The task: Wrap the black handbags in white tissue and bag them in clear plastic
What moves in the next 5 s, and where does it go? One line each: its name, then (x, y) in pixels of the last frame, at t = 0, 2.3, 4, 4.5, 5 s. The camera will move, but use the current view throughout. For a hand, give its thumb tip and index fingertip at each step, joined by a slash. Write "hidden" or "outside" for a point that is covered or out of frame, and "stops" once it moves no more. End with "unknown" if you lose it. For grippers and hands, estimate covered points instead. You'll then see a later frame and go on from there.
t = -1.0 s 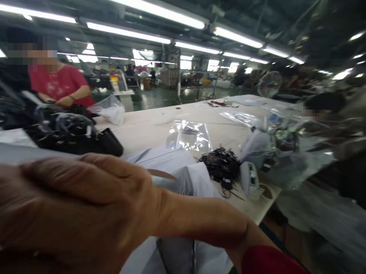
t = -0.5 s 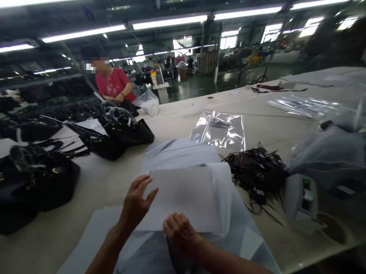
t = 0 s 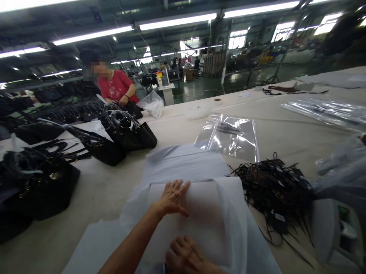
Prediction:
white card sheet: (186, 222) hidden (191, 242) stops
clear plastic bag: (229, 137) (193, 143) (185, 150) (188, 159) (183, 156)
left hand: (186, 216)/(189, 183) (181, 175)/(187, 163) unknown
right hand: (166, 262)/(170, 254) (186, 167)/(186, 168) (219, 169)/(221, 169) (219, 183)/(220, 193) (224, 188)/(224, 190)

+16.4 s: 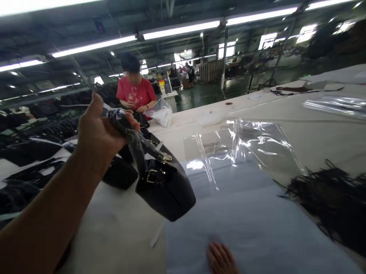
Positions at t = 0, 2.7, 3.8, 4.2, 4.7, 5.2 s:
black handbag with gold emblem: (165, 186) (273, 272) outside outside hidden hidden
white tissue sheet: (246, 225) (246, 225) outside hidden hidden hidden
left hand: (91, 97)/(125, 109) outside outside outside unknown

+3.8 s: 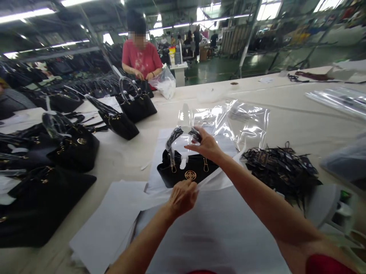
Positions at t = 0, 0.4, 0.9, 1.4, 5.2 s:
black handbag with gold emblem: (188, 169) (183, 181) (192, 215) (202, 225) (202, 225)
white tissue sheet: (200, 205) (194, 209) (212, 245) (198, 264) (192, 170)
left hand: (194, 189)/(193, 191) (195, 215)/(201, 213) (200, 232)/(204, 231) (182, 249)/(186, 249) unknown
right hand: (187, 147)/(191, 134) (194, 168)/(196, 164) (213, 219)/(210, 192) (222, 242)/(217, 246) (209, 154)/(211, 156)

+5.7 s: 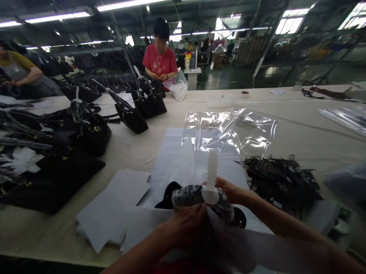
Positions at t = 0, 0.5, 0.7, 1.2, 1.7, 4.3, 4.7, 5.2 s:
white tissue sheet: (212, 236) (209, 244) (208, 244) (206, 238) (215, 233) (210, 234) (201, 229) (196, 224)
left hand: (200, 227)/(210, 217) (200, 228)/(214, 219) (196, 231)/(206, 221) (196, 222)/(199, 223) (197, 225)/(201, 220) (188, 225)/(199, 220) (188, 227)/(199, 220) (187, 231)/(196, 223)

